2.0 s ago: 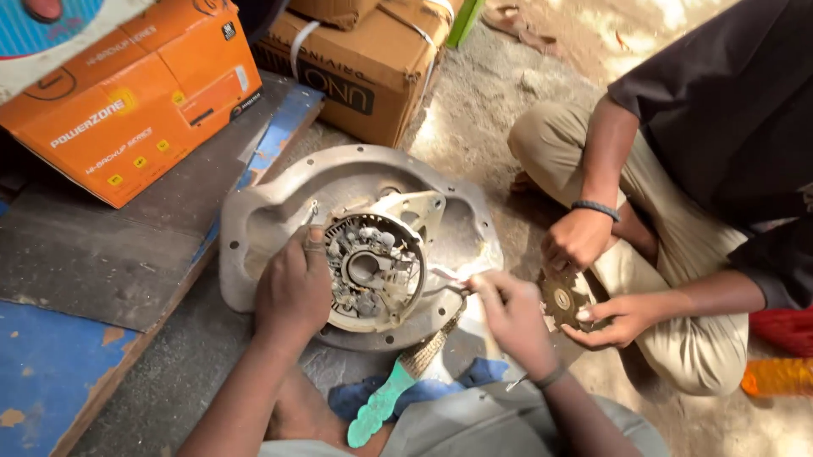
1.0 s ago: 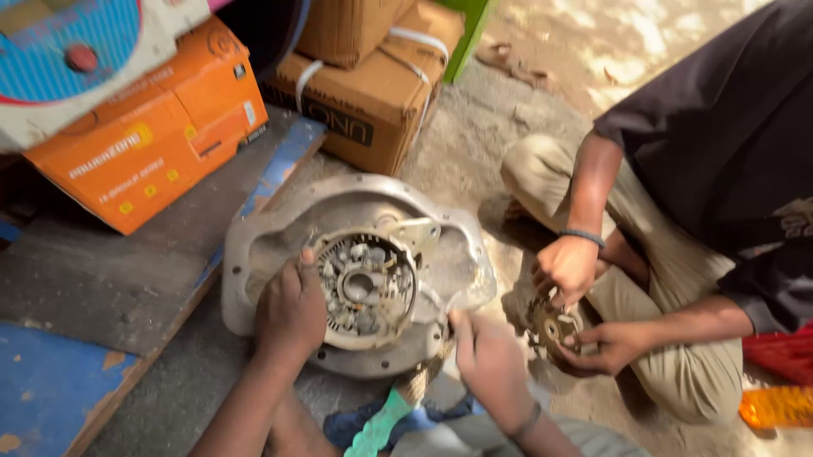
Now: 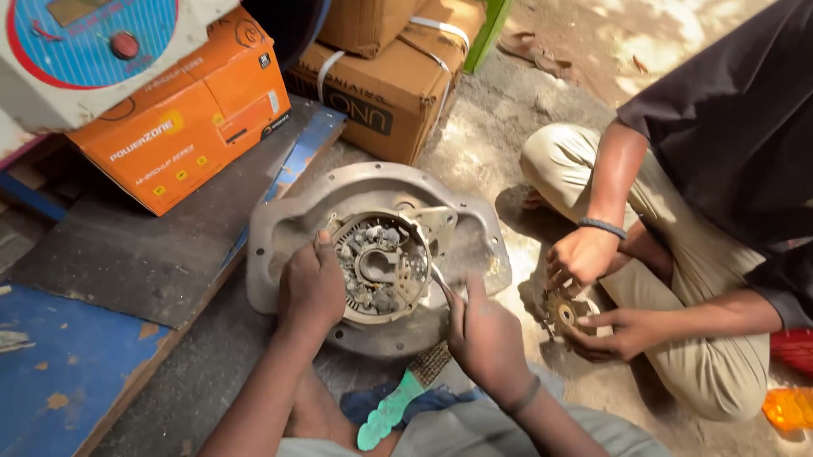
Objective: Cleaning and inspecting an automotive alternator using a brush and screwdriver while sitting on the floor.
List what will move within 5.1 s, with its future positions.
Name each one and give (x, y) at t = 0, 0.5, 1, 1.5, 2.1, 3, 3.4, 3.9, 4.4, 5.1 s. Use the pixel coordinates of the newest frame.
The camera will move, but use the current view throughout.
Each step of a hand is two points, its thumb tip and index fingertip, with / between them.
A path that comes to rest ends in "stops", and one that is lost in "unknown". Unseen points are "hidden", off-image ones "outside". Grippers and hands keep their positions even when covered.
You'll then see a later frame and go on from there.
round metal alternator rear housing: (377, 267) (380, 267) (374, 266) (377, 272) (396, 287) (368, 270) (374, 271) (380, 268) stops
white and pink toothbrush: (443, 286) (444, 281) (440, 282) (491, 276) (491, 271) (431, 325) (405, 371) (403, 371) (429, 351) (480, 278)
left hand: (324, 232)/(333, 254) (327, 229)/(334, 256) (323, 230)/(332, 262) (325, 233)/(328, 257) (347, 272)/(339, 257) (344, 267)/(325, 246) (356, 269)/(333, 254) (355, 265)/(336, 264) (366, 265)/(335, 259) (374, 261)/(343, 257)
right hand: (452, 296)/(460, 287) (455, 315)/(438, 269) (468, 329)/(445, 275) (526, 295)/(509, 285) (523, 291)/(505, 289) (480, 342)/(472, 331) (433, 402)/(432, 387) (430, 405)/(425, 381) (452, 381)/(454, 371) (509, 311)/(509, 295)

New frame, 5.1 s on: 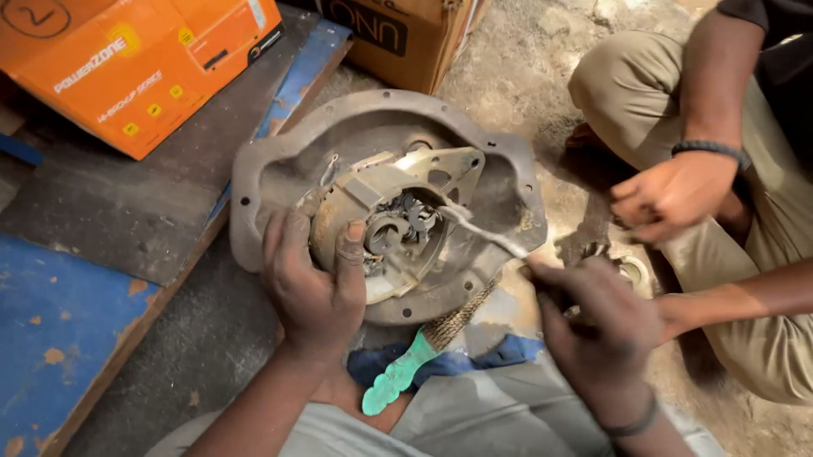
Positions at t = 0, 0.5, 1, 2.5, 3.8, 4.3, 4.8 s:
round metal alternator rear housing: (381, 230) (385, 228) (381, 234) (437, 268) (443, 273) (447, 278) (443, 284)
white and pink toothbrush: (502, 241) (521, 251) (452, 322) (478, 307) (510, 281) (524, 296) (535, 276)
left hand: (363, 223)/(329, 215) (365, 226)/(329, 210) (379, 243)/(327, 214) (464, 317)/(430, 256) (470, 314)/(417, 256) (464, 318)/(418, 261) (467, 325)/(420, 266)
right hand: (537, 284)/(539, 265) (543, 284)/(545, 265) (505, 343)/(508, 342) (516, 310)/(518, 295) (565, 281)/(571, 270) (561, 300)/(564, 292) (601, 297)/(601, 302)

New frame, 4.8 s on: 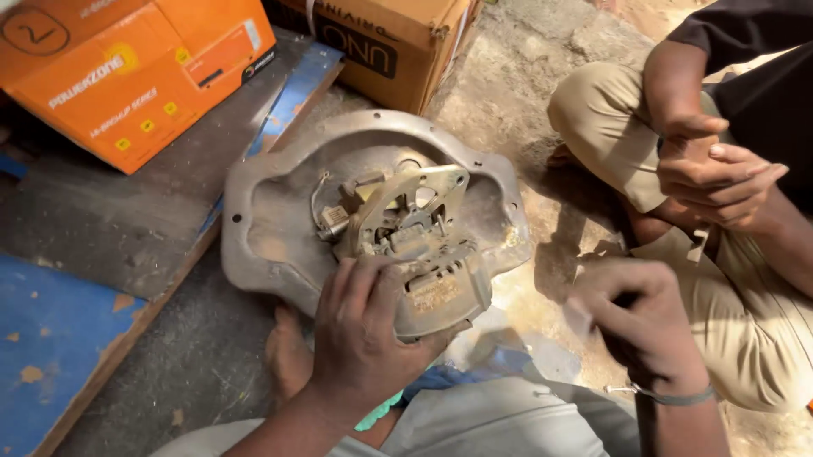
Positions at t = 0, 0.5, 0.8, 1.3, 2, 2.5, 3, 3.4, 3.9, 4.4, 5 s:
round metal alternator rear housing: (429, 292) (430, 276) (421, 271) (419, 275) (405, 281) (406, 291) (409, 293) (405, 296) (431, 290) (445, 297) (447, 298)
white and pink toothbrush: (516, 284) (525, 268) (533, 270) (529, 281) (464, 296) (487, 325) (453, 305) (457, 301) (443, 332) (471, 345) (478, 313)
left hand: (452, 332)/(408, 274) (468, 369)/(449, 307) (451, 322)/(393, 239) (449, 339)/(360, 230) (445, 346)/(379, 241) (450, 348)/(375, 255) (442, 351)/(387, 271) (449, 357)/(393, 274) (454, 348)/(387, 256) (458, 366)/(407, 258) (459, 367)/(412, 257)
right hand: (577, 303)/(577, 309) (578, 252)/(577, 271) (573, 248)/(583, 271) (572, 261)/(580, 277) (487, 319)/(524, 334) (505, 380)/(507, 357) (469, 343)/(467, 332) (477, 346)/(475, 329) (468, 377)/(458, 353) (500, 377)/(502, 359) (523, 320)/(510, 306)

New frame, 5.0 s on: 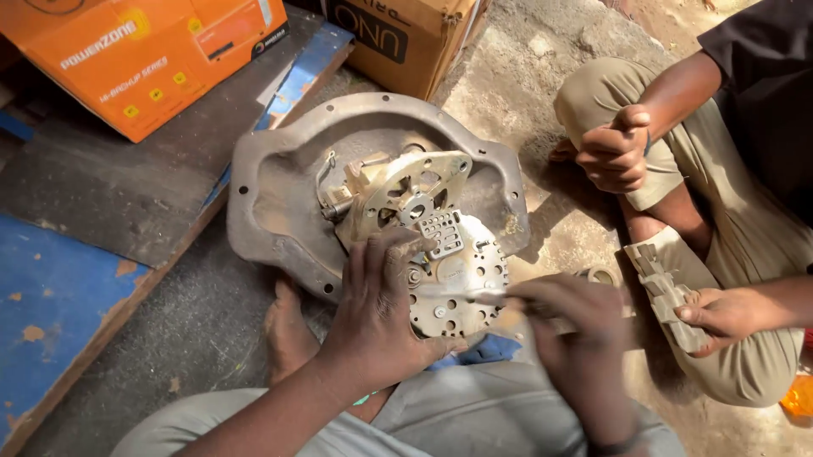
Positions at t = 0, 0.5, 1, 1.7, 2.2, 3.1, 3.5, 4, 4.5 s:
white and pink toothbrush: (480, 296) (490, 286) (491, 284) (514, 254) (523, 256) (508, 260) (515, 264) (541, 295) (501, 295)
left hand: (459, 347)/(419, 238) (460, 348)/(424, 249) (455, 349)/(430, 256) (455, 345)/(427, 250) (453, 346)/(428, 252) (457, 337)/(432, 254) (457, 341)/(438, 259) (460, 342)/(435, 249) (454, 337)/(439, 257)
right hand: (523, 304)/(512, 289) (532, 292)/(528, 281) (529, 284)/(518, 274) (541, 251)/(546, 246) (559, 266)/(553, 255) (553, 273)/(537, 258) (560, 275)/(546, 261) (565, 310)/(579, 306) (504, 318)/(526, 334)

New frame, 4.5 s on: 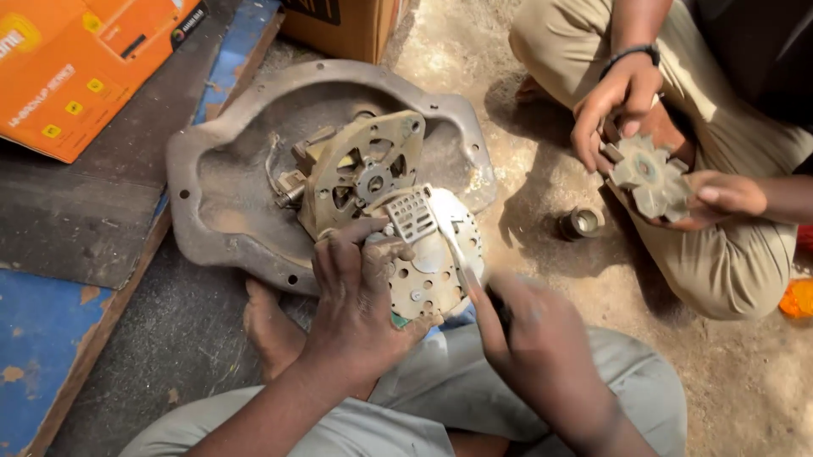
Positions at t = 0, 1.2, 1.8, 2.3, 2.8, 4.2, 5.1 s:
round metal alternator rear housing: (427, 259) (451, 293) (428, 285) (329, 220) (338, 216) (349, 204) (349, 204)
white and pink toothbrush: (465, 270) (494, 248) (547, 217) (508, 218) (430, 253) (407, 244) (407, 244)
green-handled wire brush: (399, 321) (399, 321) (399, 321) (399, 321) (399, 321) (399, 321) (416, 297)
left hand: (428, 319)/(392, 243) (422, 326)/(439, 251) (426, 327)/(407, 238) (341, 256)/(285, 168) (334, 246)/(286, 175) (440, 421)/(420, 397) (415, 314)/(410, 292)
right hand: (471, 293)/(495, 306) (508, 271)/(508, 281) (561, 232)/(547, 241) (525, 239)/(516, 231) (481, 304)/(448, 248) (435, 347)/(424, 309) (450, 246)/(465, 228)

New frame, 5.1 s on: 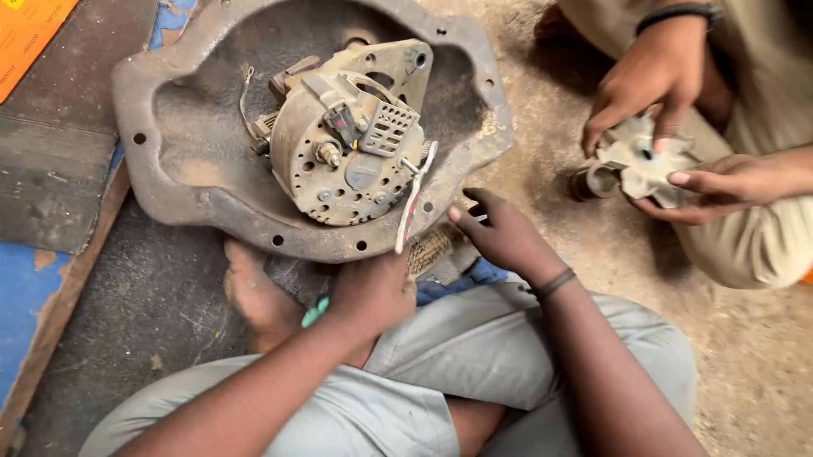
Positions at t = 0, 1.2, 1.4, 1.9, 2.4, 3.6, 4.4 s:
green-handled wire brush: (413, 264) (450, 240) (481, 247) (495, 254) (651, 217) (506, 170) (508, 168)
left hand: (410, 281)/(405, 257) (433, 293)/(402, 284) (445, 310)/(425, 297) (456, 319)/(464, 305) (450, 280)/(435, 262) (396, 213)/(393, 196) (416, 240)/(432, 230)
right hand: (453, 210)/(469, 190) (496, 195)/(507, 177) (531, 245)/(526, 233) (458, 287)/(453, 274) (584, 248)/(561, 277) (471, 218)/(481, 221) (461, 209)/(491, 195)

